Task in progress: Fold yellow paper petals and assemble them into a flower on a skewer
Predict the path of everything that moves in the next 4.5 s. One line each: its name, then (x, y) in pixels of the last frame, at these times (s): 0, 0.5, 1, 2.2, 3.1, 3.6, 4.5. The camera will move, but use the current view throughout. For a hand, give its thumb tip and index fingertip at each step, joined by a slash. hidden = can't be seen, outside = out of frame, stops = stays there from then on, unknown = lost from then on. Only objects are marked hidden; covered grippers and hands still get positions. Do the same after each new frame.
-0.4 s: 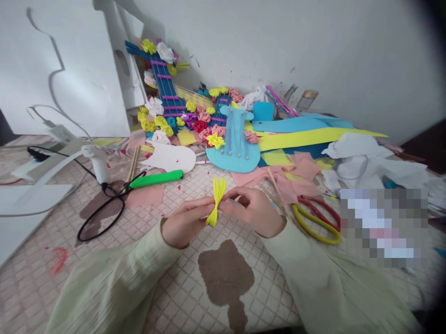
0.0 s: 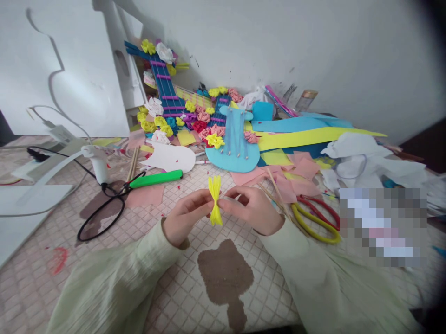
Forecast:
folded yellow paper petals: (215, 201) (215, 202) (214, 201) (225, 183) (216, 172) (215, 170) (225, 183)
scissors with red and yellow handles: (309, 213) (309, 213) (309, 213) (311, 213) (341, 195) (308, 235) (290, 205)
left hand: (215, 205)/(221, 197) (216, 202)/(221, 201) (214, 201)/(217, 202) (225, 184)/(218, 191) (213, 172)/(203, 182) (212, 172)/(199, 182) (222, 181)/(219, 188)
right hand: (220, 202)/(223, 204) (219, 205)/(222, 207) (217, 211)/(219, 209) (306, 216)/(309, 205) (353, 174)/(314, 204) (289, 246)/(280, 225) (291, 229)/(273, 195)

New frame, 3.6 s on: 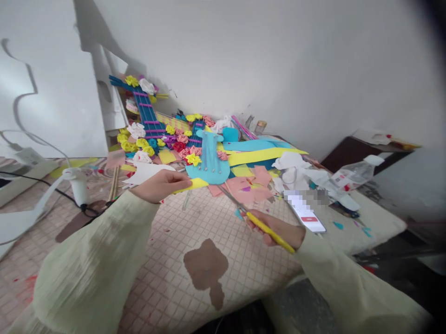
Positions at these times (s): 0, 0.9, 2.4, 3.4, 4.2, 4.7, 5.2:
folded yellow paper petals: (196, 184) (203, 193) (201, 183) (215, 193) (218, 193) (220, 191) (222, 191)
scissors with red and yellow handles: (255, 220) (244, 203) (241, 201) (238, 207) stops
left hand: (194, 185)/(185, 194) (201, 191)/(199, 197) (200, 182)/(200, 186) (215, 190)/(217, 190) (218, 190)/(221, 192) (217, 191)/(223, 190) (219, 193)/(223, 198)
right hand: (248, 233)/(243, 221) (248, 220)/(237, 199) (243, 209)/(239, 197) (214, 203)/(213, 202) (218, 202)/(217, 199) (217, 201)/(216, 200) (219, 199)/(221, 203)

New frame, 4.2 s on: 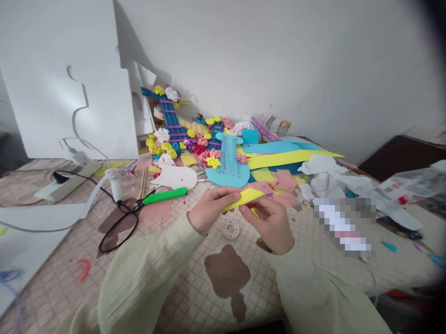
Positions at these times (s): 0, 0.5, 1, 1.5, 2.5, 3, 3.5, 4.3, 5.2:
folded yellow paper petals: (242, 199) (245, 196) (246, 197) (256, 202) (263, 204) (271, 208) (255, 204) (253, 203) (249, 203)
left hand: (243, 196)/(245, 197) (242, 196)/(247, 195) (245, 198)/(248, 204) (253, 208)/(253, 199) (244, 202)/(242, 188) (246, 206)/(241, 206) (244, 203)/(249, 202) (258, 230)/(250, 198) (243, 208)/(244, 204)
right hand: (243, 208)/(241, 205) (242, 207)/(241, 206) (243, 205)/(245, 209) (251, 207)/(248, 201) (273, 213)/(272, 202) (275, 219)/(282, 211) (253, 235)/(258, 205) (273, 210)/(257, 199) (257, 213)/(254, 200)

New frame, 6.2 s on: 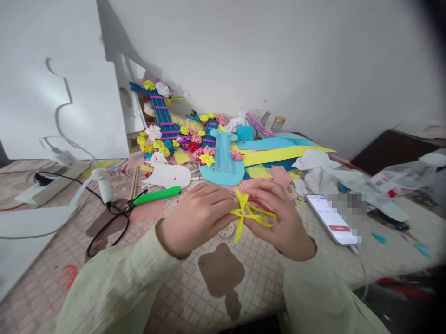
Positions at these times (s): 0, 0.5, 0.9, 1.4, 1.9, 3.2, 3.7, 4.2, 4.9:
folded yellow paper petals: (242, 212) (238, 210) (234, 208) (236, 207) (239, 211) (207, 209) (209, 216) (211, 218) (203, 212)
left hand: (239, 218)/(237, 212) (236, 214)/(234, 208) (232, 211)/(231, 205) (230, 209)/(232, 207) (230, 213)/(235, 213) (204, 211)/(207, 210) (207, 217)/(208, 216) (208, 218)/(208, 219) (199, 216)/(196, 202)
right hand: (246, 217)/(245, 192) (244, 215)/(239, 202) (239, 210)/(235, 204) (243, 204)/(236, 206) (249, 209)/(238, 212) (212, 211)/(208, 208) (213, 216)/(209, 214) (214, 217)/(210, 220) (218, 210)/(214, 197)

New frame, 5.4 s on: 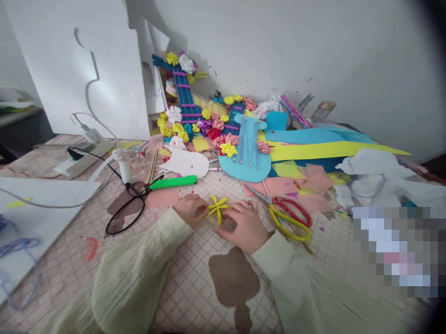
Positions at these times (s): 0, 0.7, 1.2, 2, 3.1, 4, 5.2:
small white thread spool: (242, 231) (242, 231) (284, 201) hidden hidden (333, 208) (333, 208)
wooden skewer: hidden hidden hidden hidden hidden (306, 242) (319, 272)
right hand: (216, 227)/(223, 221) (240, 214)/(241, 205) (278, 206)/(276, 184) unknown

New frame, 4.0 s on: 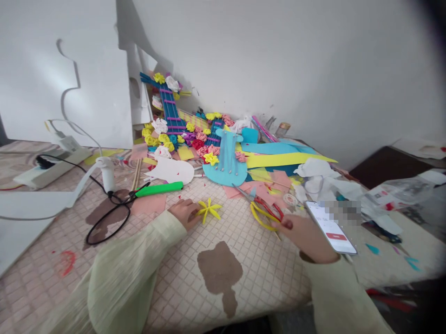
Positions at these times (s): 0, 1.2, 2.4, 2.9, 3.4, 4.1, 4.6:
folded yellow paper petals: (209, 210) (209, 209) (209, 208) (209, 209) (209, 207) (213, 219) (216, 225)
scissors with red and yellow handles: (262, 208) (262, 208) (259, 209) (289, 209) (285, 211) stops
wooden skewer: (276, 230) (284, 250) (249, 201) (282, 198) (230, 196) (220, 193) (238, 192)
left hand: (199, 216)/(199, 212) (199, 216)/(199, 212) (198, 216)/(199, 212) (199, 216)/(199, 212) (200, 210)/(200, 209) (212, 217)/(212, 208) (218, 227)/(217, 210)
right hand: (274, 219)/(283, 227) (282, 244)/(291, 263) (258, 214)/(263, 210) (287, 215)/(294, 211) (226, 201)/(226, 198) (213, 217)/(213, 215) (220, 215)/(219, 210)

